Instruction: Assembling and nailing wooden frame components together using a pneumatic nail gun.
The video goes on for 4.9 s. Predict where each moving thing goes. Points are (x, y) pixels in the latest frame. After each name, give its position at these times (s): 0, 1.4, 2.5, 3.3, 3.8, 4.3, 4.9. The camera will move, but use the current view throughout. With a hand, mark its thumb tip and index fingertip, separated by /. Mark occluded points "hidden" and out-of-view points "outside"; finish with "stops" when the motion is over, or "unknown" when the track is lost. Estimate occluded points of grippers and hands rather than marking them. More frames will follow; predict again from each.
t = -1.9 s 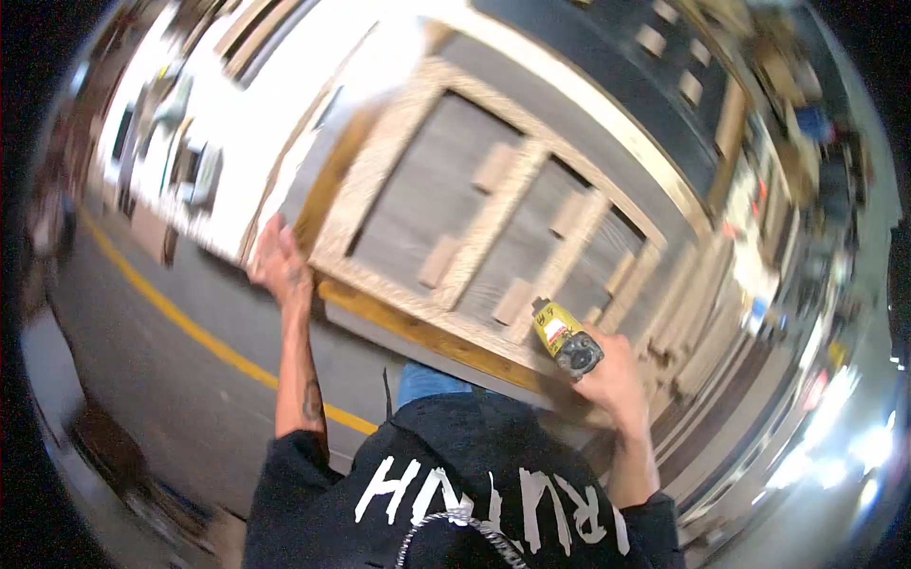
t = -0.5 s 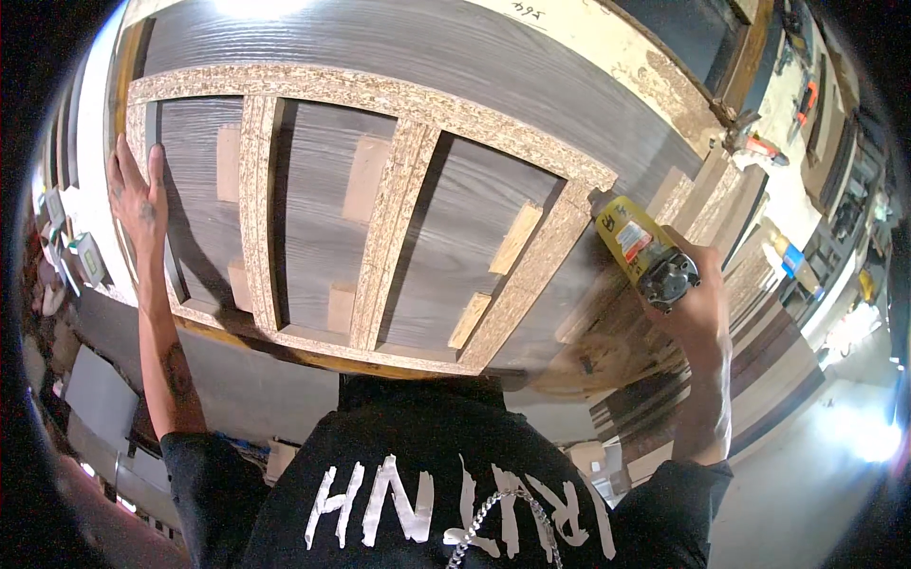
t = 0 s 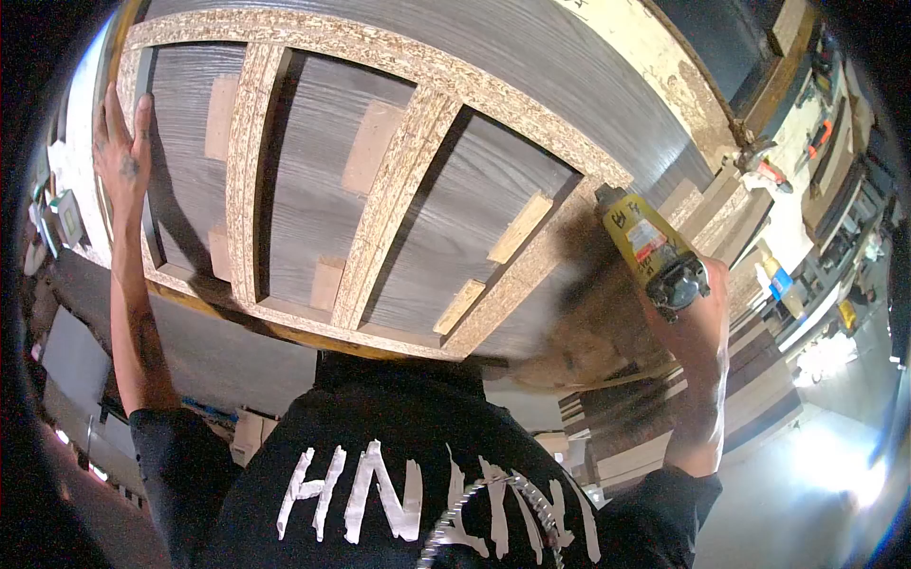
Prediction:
yellow pneumatic nail gun: (649, 249) (576, 164) (591, 159) (389, 67) (423, 64) (397, 51) (146, 31)
left hand: (147, 103)/(114, 85) (153, 98)/(117, 79) (160, 97)/(113, 80) (165, 114)/(127, 78) (163, 116)/(125, 79) (164, 112)/(127, 77) (180, 126)/(124, 84)
right hand: (649, 283)/(656, 252) (563, 237)/(585, 190) (571, 237)/(604, 184) (379, 133)/(409, 93) (410, 174)/(442, 96) (389, 135)/(421, 80) (149, 90)/(177, 47)

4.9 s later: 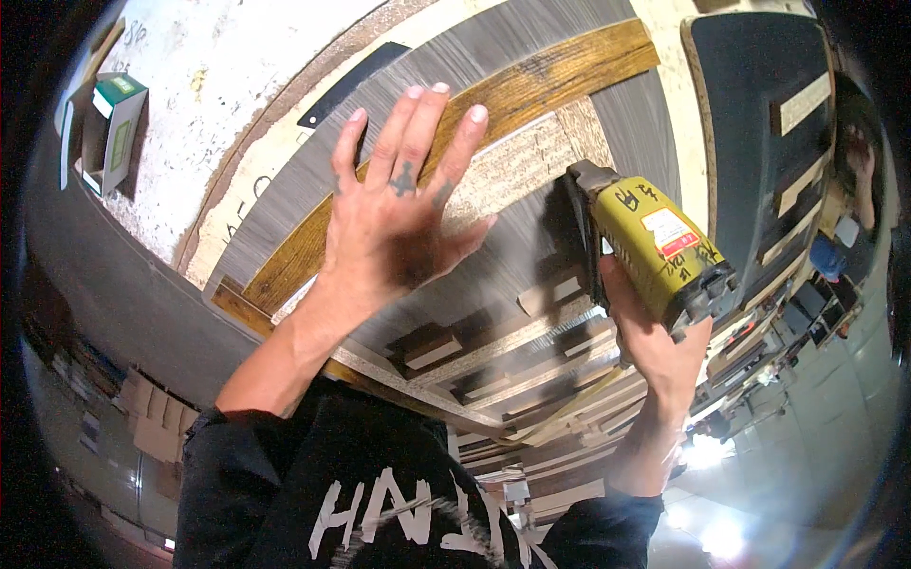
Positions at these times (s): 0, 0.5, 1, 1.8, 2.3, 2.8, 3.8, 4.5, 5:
yellow pneumatic nail gun: (652, 245) (659, 232) (664, 239) (585, 414) (534, 426) stops
assembled wooden frame: (477, 313) (477, 313) (477, 313) (570, 377) (534, 326) (565, 491) (615, 521) (623, 533) (616, 515)
left hand: (477, 223)/(482, 114) (480, 226)/(481, 119) (482, 229)/(483, 123) (467, 191)/(478, 126) (515, 177)/(475, 50) unknown
right hand: (603, 281)/(619, 250) (628, 274)/(642, 249) (630, 284)/(647, 248) (557, 440)/(586, 413) (522, 419)/(539, 424) (535, 399)/(541, 395) (547, 517)/(542, 517) (536, 521)/(534, 526) (545, 512)/(544, 526)

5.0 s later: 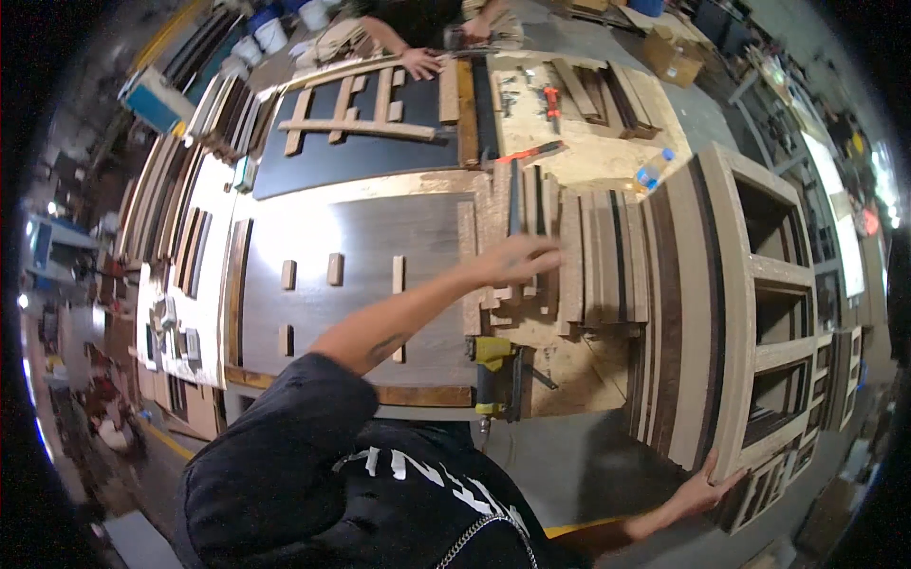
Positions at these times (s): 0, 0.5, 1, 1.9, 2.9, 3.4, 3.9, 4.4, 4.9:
assembled wooden frame: (769, 306) (686, 280) stops
short particleboard strip: hidden hidden hidden (533, 215) (510, 208) (294, 322) (289, 324) (274, 335) (273, 335)
short particleboard strip: hidden hidden hidden hidden hidden (401, 271) (466, 236) (485, 229) (481, 234)
left hand: (561, 259)/(562, 244) (252, 356)/(263, 351) (246, 384)/(256, 382) (257, 341)/(269, 340) (289, 329)/(304, 327) (288, 321)/(298, 322) (295, 327)/(296, 326) (279, 334)/(281, 335) (278, 335)/(280, 335)
right hand: (718, 450)/(751, 467) (503, 251)/(541, 224) (550, 265)/(564, 261) (550, 276)/(574, 260) (494, 297)/(525, 282) (397, 336)/(419, 336) (416, 274)/(434, 252) (465, 272)/(471, 246) (498, 266)/(517, 245)

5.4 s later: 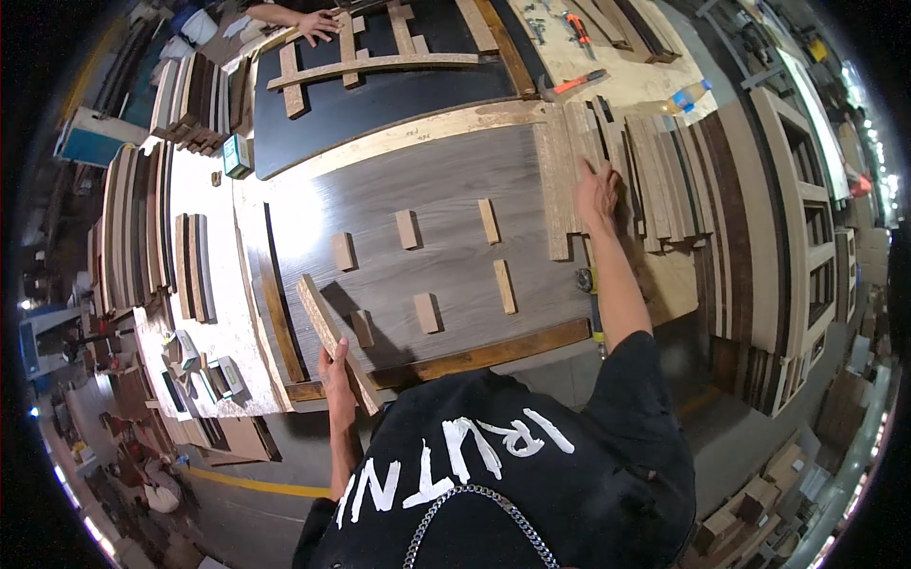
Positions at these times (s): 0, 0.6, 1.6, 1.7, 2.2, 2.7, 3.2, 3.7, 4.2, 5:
short particleboard strip: (337, 343) (548, 203) (363, 277) (368, 275) (370, 263) (357, 272) (358, 264) (360, 271) (355, 284) (355, 284)
wide particleboard strip: hidden hidden (557, 192) (484, 219) (440, 245) (570, 167) hidden hidden hidden hidden
short particleboard strip: hidden hidden hidden hidden hidden (611, 169) (535, 176) (432, 246) (425, 257) (425, 257)
wide particleboard strip: hidden hidden hidden hidden hidden hidden hidden (176, 279) (174, 266) (289, 288)
left hand: (343, 342)/(342, 338) (505, 239)/(489, 234) (395, 338)/(379, 330) (395, 332)/(378, 325) (396, 292)/(369, 269) (375, 306)/(362, 280) (382, 302)/(360, 278) (388, 305)/(362, 284) (200, 286)/(192, 289) (223, 302)/(207, 285)
right hand: (586, 178)/(592, 158) (532, 253)/(538, 239) (564, 256)/(570, 238) (509, 282)/(513, 265) (434, 287)/(452, 263) (615, 210)/(628, 197) (544, 230)/(560, 209) (444, 298)/(455, 275) (388, 287)/(408, 264) (303, 315)/(310, 287)

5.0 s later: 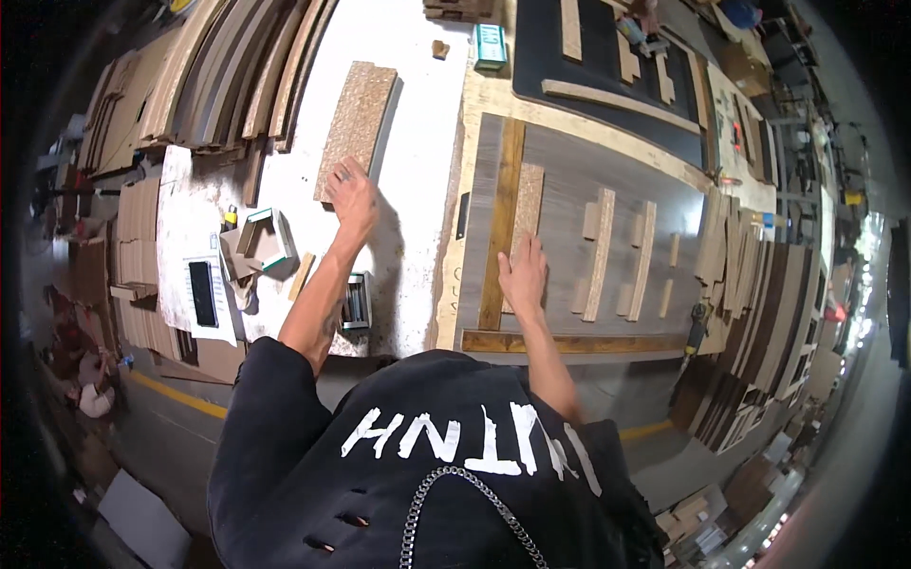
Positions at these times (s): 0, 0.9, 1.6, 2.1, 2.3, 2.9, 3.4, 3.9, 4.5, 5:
wide particleboard strip: (349, 128) (667, 247) (683, 259) (677, 270) stops
long particleboard rail: hidden hidden (200, 29) (192, 40) (201, 36) (189, 24) (369, 222) (598, 326) (587, 315) (594, 333)
long particleboard rail: hidden hidden (186, 33) (177, 42) (185, 38) (171, 29) (305, 282) (374, 401) (480, 317) (624, 283)
left hand: (362, 194)/(349, 163) (471, 249)/(462, 244) (203, 85)/(179, 90) (191, 95)/(174, 93) (186, 104)/(175, 92) (172, 106)/(154, 90) (433, 405)/(389, 386) (455, 424)/(424, 424) (490, 430)/(469, 429) (534, 327)/(545, 297)
right hand: (504, 256)/(527, 233) (653, 272)/(663, 258) (648, 280)/(669, 278) (610, 239)/(629, 224) (603, 262)/(619, 248) (578, 253)/(591, 239) (367, 274)/(360, 277) (618, 339)/(620, 317) (609, 326)/(614, 312) (680, 284)/(708, 269)

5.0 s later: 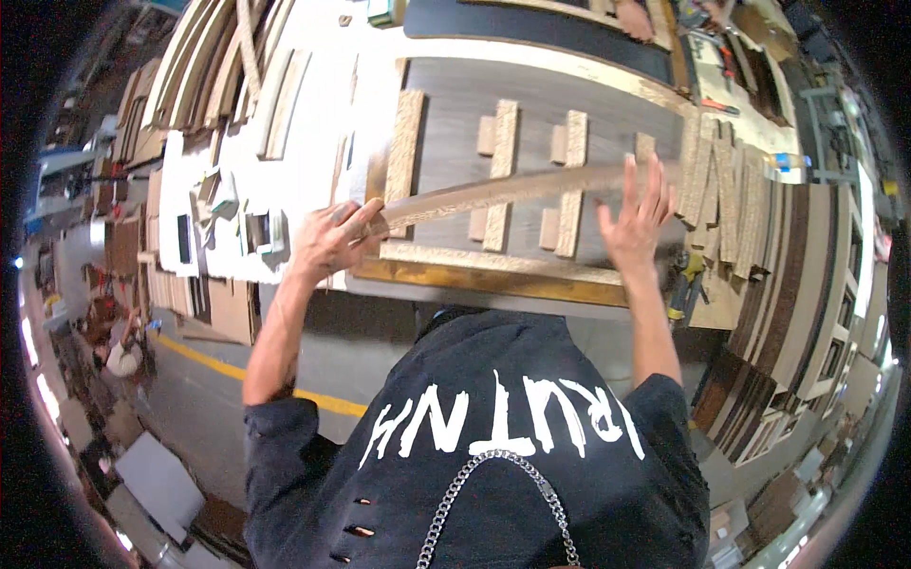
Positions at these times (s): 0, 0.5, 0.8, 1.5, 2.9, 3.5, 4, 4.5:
yellow pneumatic nail gun: (686, 284) (686, 284) (686, 284) (686, 284) (686, 284) (686, 284) (686, 284) (700, 311)
wide particleboard strip: (643, 178) (643, 178) (643, 178) (638, 188) (641, 184) (639, 186) (630, 199) (642, 202)
long particleboard rail: (505, 189) (546, 85) (525, 112) (546, 107) (564, 111) (560, 112) (576, 113) (567, 112)
left hand: (379, 236)/(379, 199) (454, 87)/(457, 70) (463, 113)/(467, 92) (624, 126)/(633, 112) (623, 139)/(632, 129) (616, 139)/(629, 129) (632, 154)/(631, 131) (645, 171)/(637, 131)
right hand: (613, 198)/(632, 162) (634, 123)/(637, 107) (628, 139)/(625, 125) (621, 190)/(652, 179) (625, 164)/(663, 149) (626, 169)/(666, 150) (625, 169)/(656, 151) (689, 331)/(707, 321)

